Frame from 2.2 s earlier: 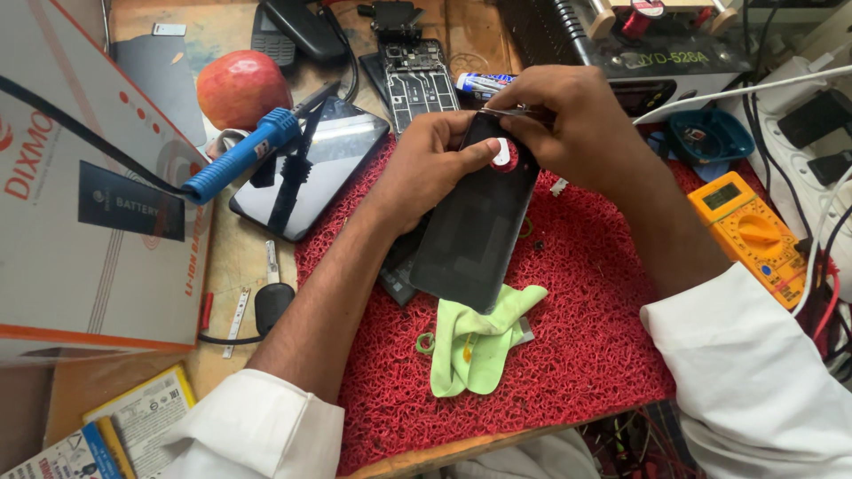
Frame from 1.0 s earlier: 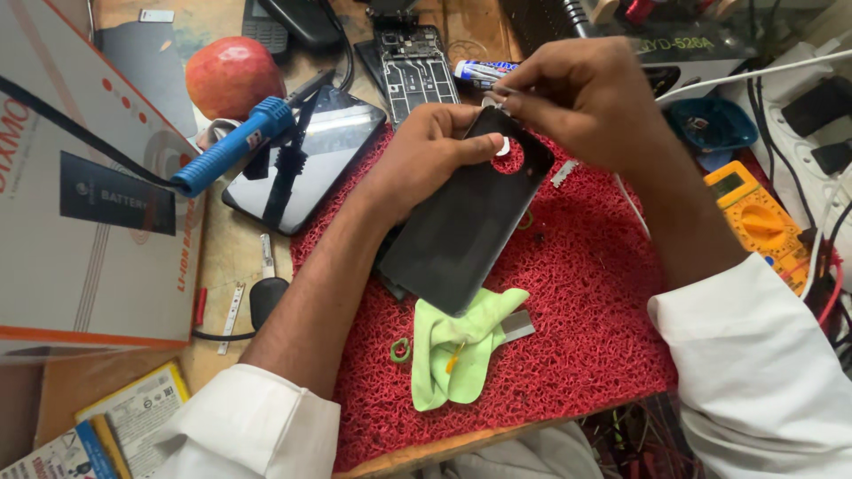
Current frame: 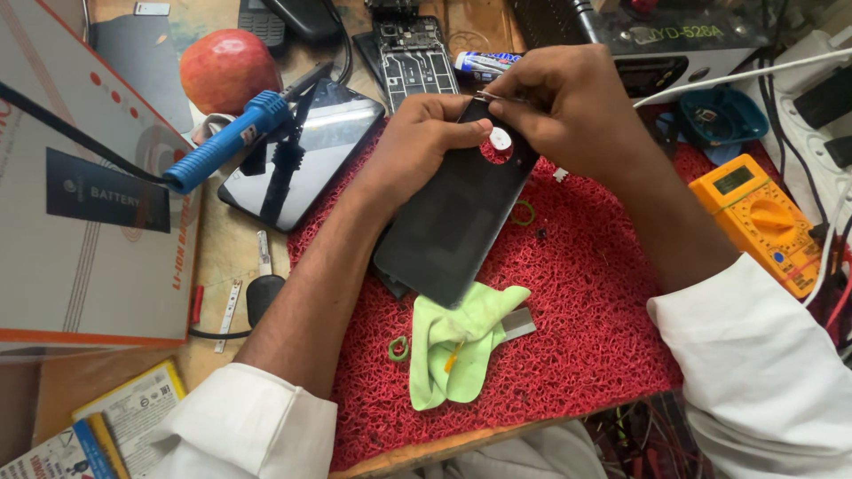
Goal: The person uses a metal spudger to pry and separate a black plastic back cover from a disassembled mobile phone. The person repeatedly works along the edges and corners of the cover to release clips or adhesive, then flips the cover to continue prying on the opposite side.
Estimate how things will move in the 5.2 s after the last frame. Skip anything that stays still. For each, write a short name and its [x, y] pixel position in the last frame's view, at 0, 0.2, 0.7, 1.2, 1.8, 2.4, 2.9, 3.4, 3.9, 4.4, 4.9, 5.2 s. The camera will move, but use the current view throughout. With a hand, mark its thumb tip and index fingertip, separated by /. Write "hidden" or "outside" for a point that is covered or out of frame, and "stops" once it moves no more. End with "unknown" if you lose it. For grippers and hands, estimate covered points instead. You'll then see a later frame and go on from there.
black phone back cover: [458, 206] [456, 207] [455, 210] [464, 222] [493, 219] [484, 187] [474, 180] [477, 166] [513, 124] [530, 73] [523, 70] [522, 71]
thin metal spudger: [509, 102] [507, 101] [501, 97] [503, 111] [505, 127] [497, 96] [491, 70] [533, 78] [573, 85] [611, 92] [627, 61] [624, 65]
left hand: [488, 126]/[504, 126] [489, 124]/[505, 124] [492, 125]/[507, 129] [502, 140]/[515, 128] [508, 173]/[517, 161] [511, 133]/[518, 127] [486, 91]/[502, 97] [466, 48]/[485, 85] [483, 75]/[491, 95] [468, 67]/[483, 82] [443, 58]/[463, 51] [435, 53]/[456, 46]
right hand: [496, 107]/[495, 91] [491, 106]/[491, 87] [486, 100]/[486, 86] [497, 111]/[507, 95] [502, 146]/[496, 122] [503, 101]/[499, 81] [498, 66]/[504, 55] [499, 57]/[505, 81] outside/[560, 25] outside outside outside

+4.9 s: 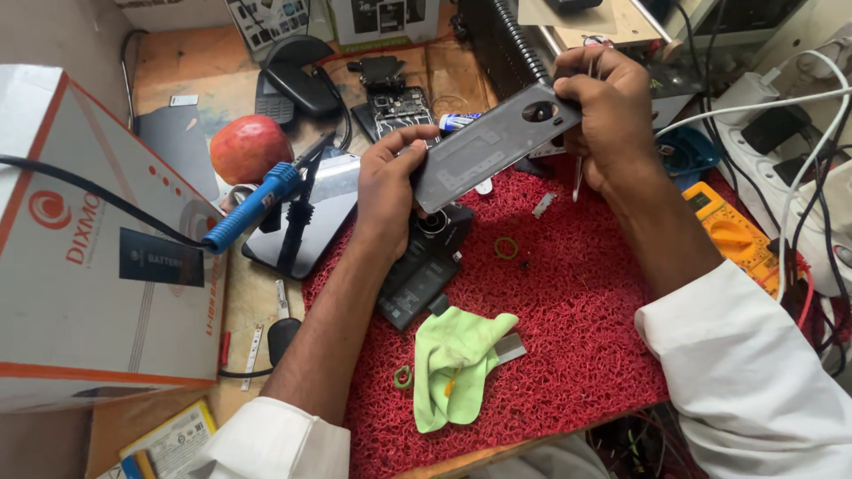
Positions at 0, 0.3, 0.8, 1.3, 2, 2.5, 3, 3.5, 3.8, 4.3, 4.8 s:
black phone back cover: [493, 146] [492, 148] [485, 142] [482, 123] [466, 105] [449, 115] [469, 173] [494, 207] [490, 194] [481, 189] [480, 183]
thin metal spudger: [583, 133] [581, 137] [579, 141] [585, 132] [580, 131] [569, 133] [562, 160] [554, 187] [550, 168] [552, 160] [551, 156]
left hand: [421, 142]/[438, 134] [413, 138]/[432, 131] [385, 127]/[417, 123] [381, 143]/[378, 107] [399, 126]/[381, 94] [404, 123]/[405, 116] [420, 149]/[428, 156] [440, 167]/[447, 179] [441, 149]/[452, 164] [438, 148]/[453, 148] [427, 150]/[449, 137]
right hand: [560, 80]/[560, 65] [559, 84]/[556, 67] [560, 87]/[555, 67] [568, 81]/[566, 61] [560, 84]/[554, 60] [541, 101]/[531, 61] [509, 115]/[504, 115] [494, 131]/[478, 122] [504, 118]/[492, 117] [512, 121]/[500, 115] [518, 117]/[507, 108]

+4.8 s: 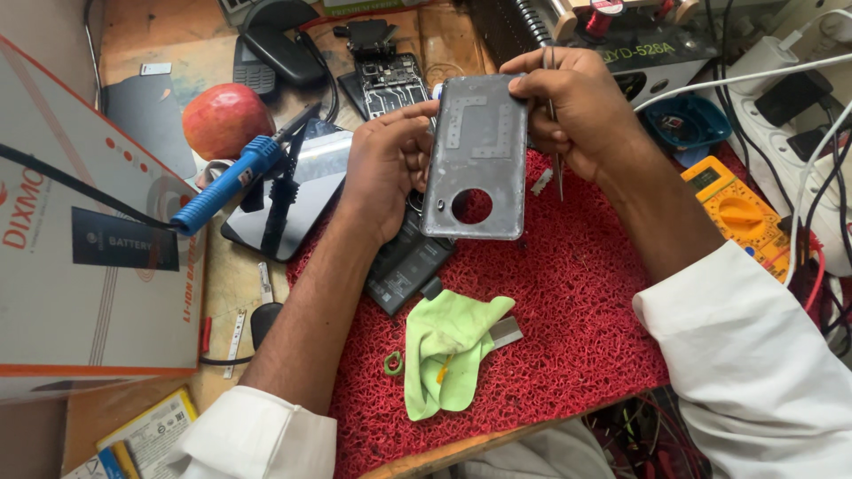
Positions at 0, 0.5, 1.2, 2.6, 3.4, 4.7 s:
black phone back cover: [477, 156] [460, 112] [467, 104] [474, 93] [427, 73] [405, 66]
thin metal spudger: [554, 126] [548, 131] [541, 124] [581, 108] [540, 82] [508, 144]
left hand: [421, 120]/[444, 106] [424, 119]/[417, 103] [423, 128]/[438, 115] [447, 159]/[472, 140] [379, 104]/[394, 101] [449, 129]/[443, 137]
right hand: [519, 83]/[507, 73] [491, 97]/[486, 79] [494, 94]/[480, 65] [547, 36]/[557, 33] [527, 90]/[526, 61] [470, 122]/[456, 107]

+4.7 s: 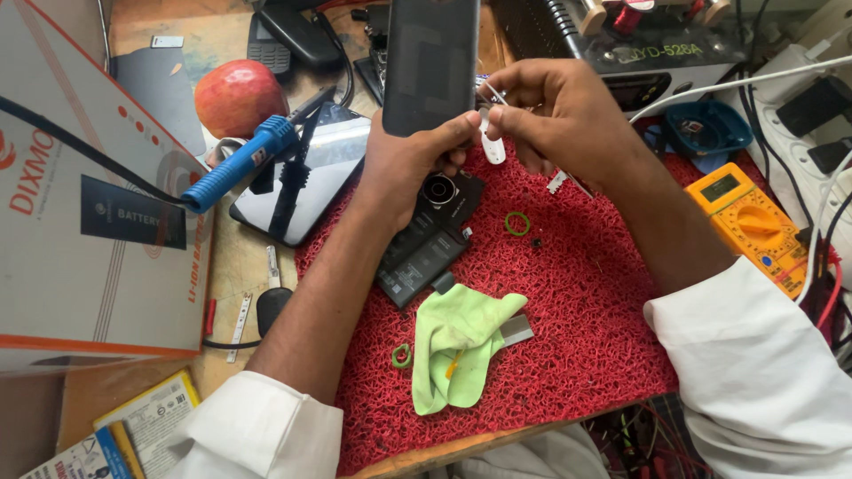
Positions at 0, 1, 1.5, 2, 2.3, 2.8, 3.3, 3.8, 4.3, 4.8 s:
black phone back cover: [433, 51] [421, 49] [442, 64] [465, 69] [464, 68] [461, 67] [459, 71] [458, 76] [455, 79] [453, 82]
thin metal spudger: [532, 137] [508, 122] [508, 109] [513, 118] [512, 120] [510, 124] [507, 116] [503, 118] stops
left hand: [473, 119]/[466, 127] [447, 98]/[446, 106] [436, 115]/[450, 106] [450, 109]/[452, 118] [450, 107]/[452, 114] [449, 106]/[452, 110] [444, 105]/[446, 112] stops
right hand: [495, 112]/[481, 96] [486, 124]/[479, 97] [498, 117]/[479, 99] [493, 129]/[481, 115] [492, 130]/[484, 111] [492, 130]/[491, 111] [498, 123]/[486, 110] [496, 123]/[480, 112] [491, 123]/[481, 116] [492, 124]/[486, 118]

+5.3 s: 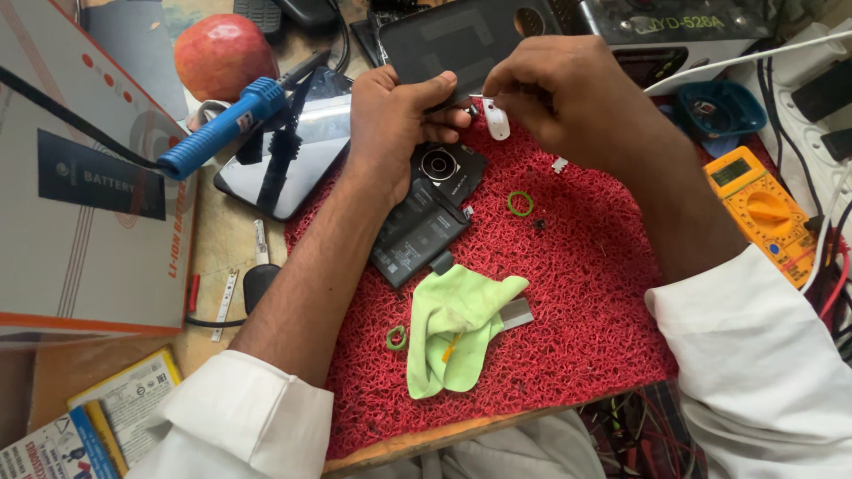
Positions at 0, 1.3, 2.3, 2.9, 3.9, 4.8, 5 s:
black phone back cover: [462, 43] [447, 31] [455, 57] [407, 48] [420, 52] stops
thin metal spudger: [509, 96] [522, 90] [525, 77] [530, 129] [528, 133] [525, 137] [521, 135]
left hand: [449, 75]/[451, 80] [447, 71]/[449, 58] [472, 90]/[483, 83] [445, 79]/[435, 63] [448, 74]/[434, 54] [454, 78]/[446, 57] [455, 79]/[452, 62]
right hand: [500, 107]/[496, 91] [501, 95]/[495, 78] [510, 80]/[501, 57] [488, 102]/[486, 91] [492, 102]/[489, 90] [484, 97]/[486, 93] [484, 95]/[485, 89]

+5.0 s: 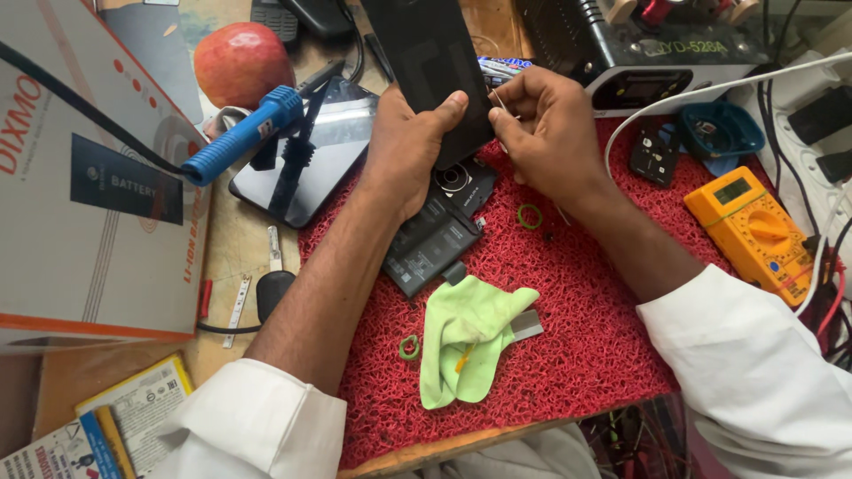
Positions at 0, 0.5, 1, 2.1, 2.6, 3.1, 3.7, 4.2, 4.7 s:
thin metal spudger: [527, 153] [545, 143] [541, 146] [533, 151] [529, 150] [534, 138] [533, 107] stops
right hand: [493, 114]/[494, 108] [508, 103]/[505, 96] [503, 116]/[502, 100] [493, 119]/[495, 111] [495, 110]/[495, 104] [495, 119]/[502, 87] [513, 113]/[518, 89] [517, 100]/[508, 90] [515, 112]/[515, 97]

